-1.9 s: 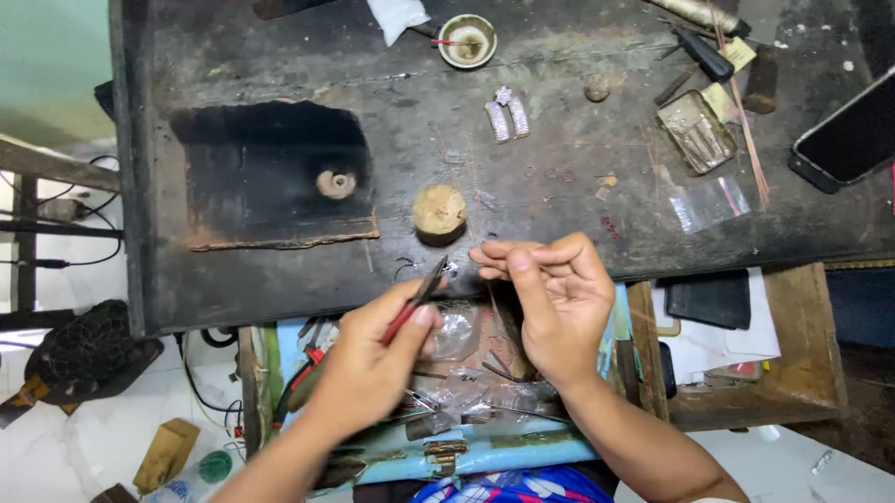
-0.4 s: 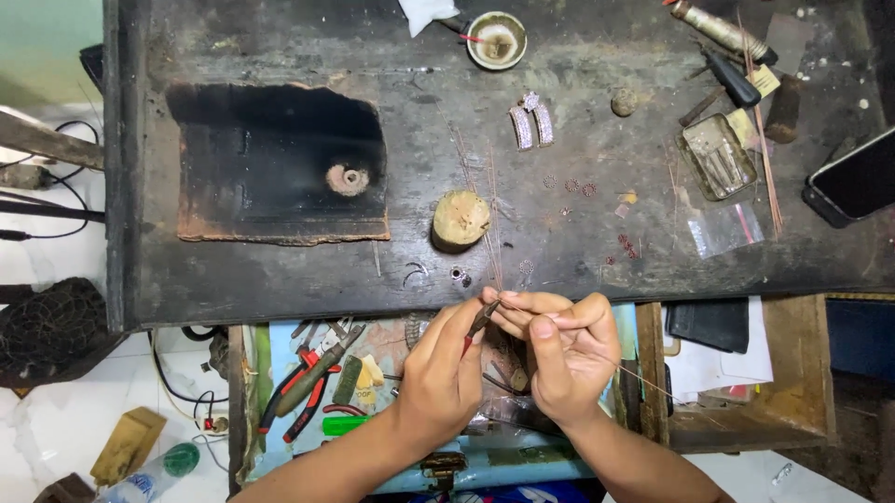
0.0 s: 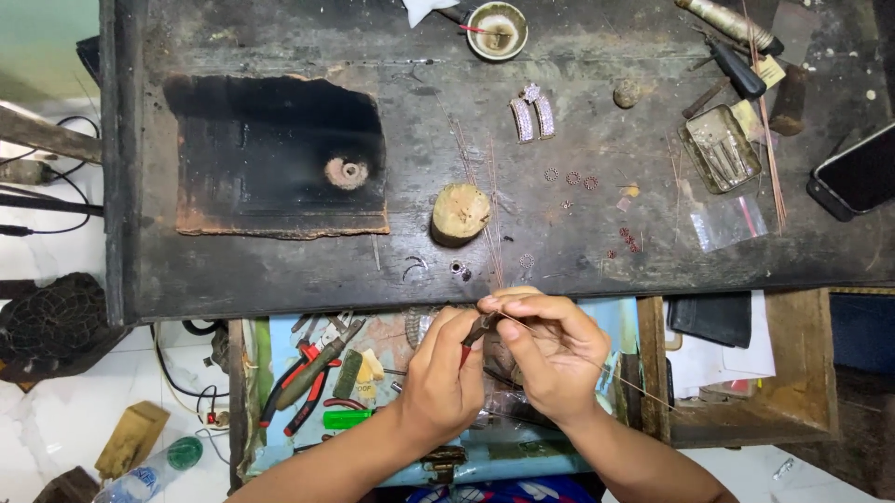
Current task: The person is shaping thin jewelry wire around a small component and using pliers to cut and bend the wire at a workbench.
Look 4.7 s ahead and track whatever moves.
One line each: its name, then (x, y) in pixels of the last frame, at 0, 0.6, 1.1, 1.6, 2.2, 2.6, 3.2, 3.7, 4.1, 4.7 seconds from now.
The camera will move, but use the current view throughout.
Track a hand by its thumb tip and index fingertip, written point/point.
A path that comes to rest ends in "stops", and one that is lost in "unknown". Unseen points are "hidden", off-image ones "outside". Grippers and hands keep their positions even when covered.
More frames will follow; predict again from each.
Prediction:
red-handled pliers: (473, 337) (473, 342) (473, 340) (466, 353) (470, 369) (470, 369) (479, 357) (477, 362) (474, 367) (471, 360)
long thin copper wire: (608, 373) (604, 378) (603, 374) (606, 383) hidden hidden (660, 385) (659, 403) (682, 358) (682, 346)
left hand: (473, 340)/(483, 316) (471, 346)/(481, 315) (468, 343)/(481, 310) (480, 352)/(480, 331) (483, 367)/(486, 356) (484, 370)/(485, 356) (486, 359)/(486, 353) (486, 366)/(484, 362) (487, 372)/(484, 364) (485, 364)/(487, 357)
right hand: (506, 323)/(511, 313) (499, 330)/(503, 325) (499, 327)/(504, 324) (499, 336)/(510, 331) (508, 356)/(539, 339) (507, 357)/(556, 343) (513, 343)/(510, 328) (519, 343)/(520, 344) (512, 353)/(524, 347) (511, 347)/(520, 338)

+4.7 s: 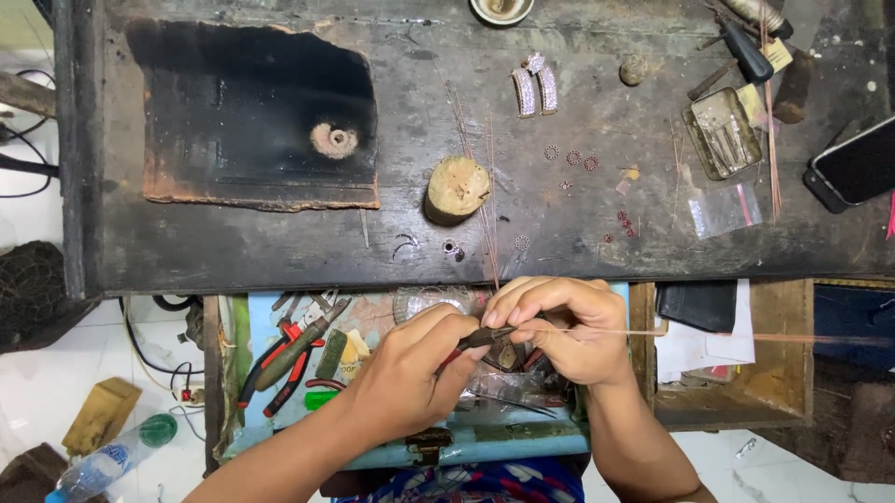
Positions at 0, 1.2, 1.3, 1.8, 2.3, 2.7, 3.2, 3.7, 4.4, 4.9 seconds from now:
red-handled pliers: (466, 344) (450, 365) (449, 366) (453, 367) (454, 367) (455, 366) (458, 363) (454, 361) (454, 351) (331, 249)
long thin copper wire: (685, 334) (651, 309) (649, 311) (643, 295) (643, 283) (630, 277) (628, 276) (624, 272) (616, 247) (690, 250)
left hand: (480, 349)/(481, 341) (481, 361)/(466, 364) (480, 361)/(469, 365) (471, 353)/(461, 363) (483, 354)/(466, 365) (484, 355)/(471, 365) (483, 355)/(465, 362) (481, 354)/(463, 363) (477, 347)/(468, 350) (358, 248)/(343, 219)
right hand: (508, 332)/(517, 322) (497, 361)/(504, 356) (494, 365)/(507, 359) (500, 379)/(500, 350) (496, 373)/(497, 370) (495, 376)/(496, 370) (500, 376)/(494, 357) (497, 365)/(495, 364) (499, 366)/(504, 342) (575, 241)/(585, 236)

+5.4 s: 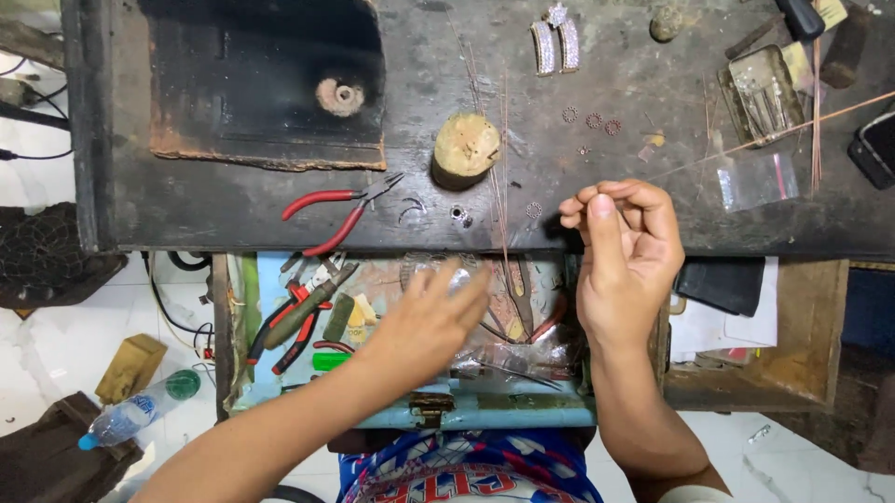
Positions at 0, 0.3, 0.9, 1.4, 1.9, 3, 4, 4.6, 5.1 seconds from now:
long thin copper wire: (734, 149) (745, 135) (741, 102) (571, 108) (413, 160) (405, 162) (522, 154) stops
metal shears: (520, 300) (520, 300) (520, 300) (483, 288) (483, 365) (487, 300) (489, 303) (466, 360) (482, 355)
round metal disc with clear plastic bag: (439, 279) (366, 284) (367, 305) stops
left hand: (464, 316)/(485, 297) (436, 299)/(425, 287) (489, 281)/(492, 277) (422, 313)/(453, 283) (438, 373)/(462, 341) (476, 354)/(488, 302) (463, 345)/(483, 300) (413, 383)/(452, 341) (420, 321)/(410, 297)
right hand: (604, 197)/(610, 191) (602, 199)/(609, 195) (585, 197)/(592, 192) (563, 214)/(568, 201) (564, 223)/(555, 208) (555, 237)/(584, 234) (555, 245)/(593, 233) (601, 243)/(644, 239) (563, 282)/(566, 284)

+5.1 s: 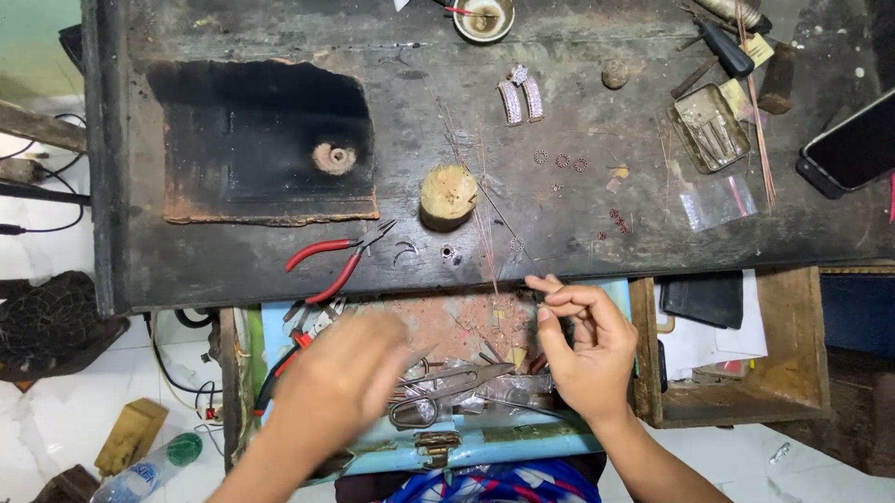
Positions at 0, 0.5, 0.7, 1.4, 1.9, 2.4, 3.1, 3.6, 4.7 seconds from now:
red-handled pliers: (338, 257) (345, 262) (386, 292) (469, 315) (452, 328) (458, 352) (448, 339) (434, 332) (433, 346)
small round wire jewelry component: (516, 245) (516, 245) (516, 245) (516, 245) (516, 245) (516, 245) (516, 245) (516, 245) (477, 291)
left hand: (414, 355)/(403, 333) (354, 278)/(342, 242) (386, 302)/(411, 278) (467, 330)/(482, 297) (469, 336)/(487, 327) (456, 348)/(483, 364) (448, 340)/(465, 356) (435, 327)/(453, 344) (439, 350)/(461, 351)
right hand: (545, 308)/(548, 308) (575, 255)/(566, 246) (543, 251)/(535, 249) (515, 294)/(528, 286) (504, 302)/(508, 276) (501, 304)/(492, 304) (505, 297)/(502, 280) (538, 280)/(550, 269) (482, 308)/(481, 275)

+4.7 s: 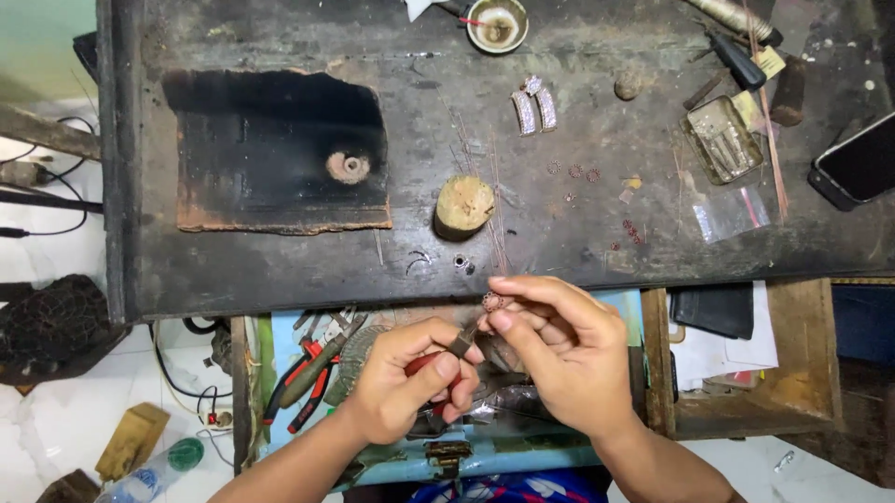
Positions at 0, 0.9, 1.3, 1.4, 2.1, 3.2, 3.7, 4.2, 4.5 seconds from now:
right hand: (498, 319)/(497, 286) (490, 326)/(498, 292) (491, 330)/(497, 301) (490, 329)/(498, 299) (493, 329)/(501, 301) (493, 330)/(499, 310) (493, 327)/(500, 307) (491, 329)/(500, 309) (494, 325)/(502, 302)

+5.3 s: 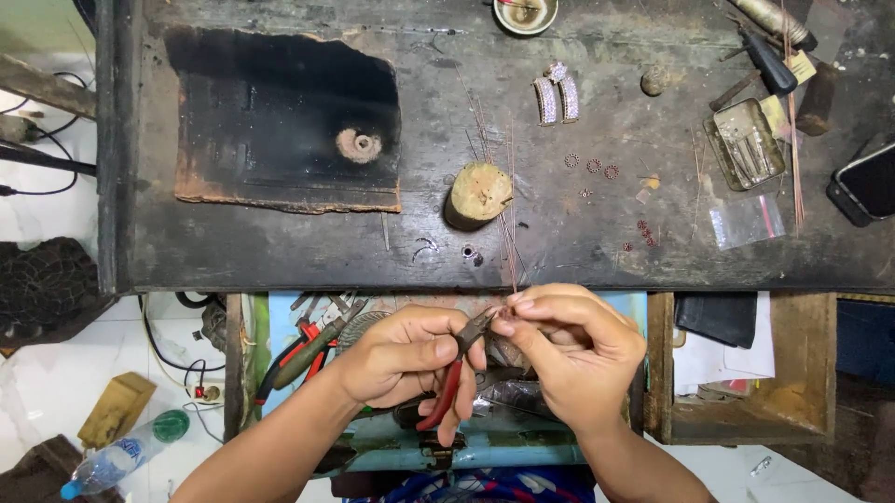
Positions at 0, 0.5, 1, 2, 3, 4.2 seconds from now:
red-handled pliers: (456, 358) (431, 326) (428, 328) (430, 336) (431, 329) (429, 321)
small round wire jewelry component: (505, 312) (493, 322) (482, 326) (478, 337) (475, 334) (473, 326)
left hand: (453, 350)/(475, 365) (462, 337)/(464, 324) (462, 337)/(463, 329) (466, 341)/(470, 325) (463, 336)/(469, 326) (460, 328)/(462, 326)
right hand: (500, 318)/(521, 315) (488, 322)/(506, 321) (480, 337)/(497, 318) (480, 344)/(492, 342) (476, 338)/(487, 335) (475, 330)/(484, 324)

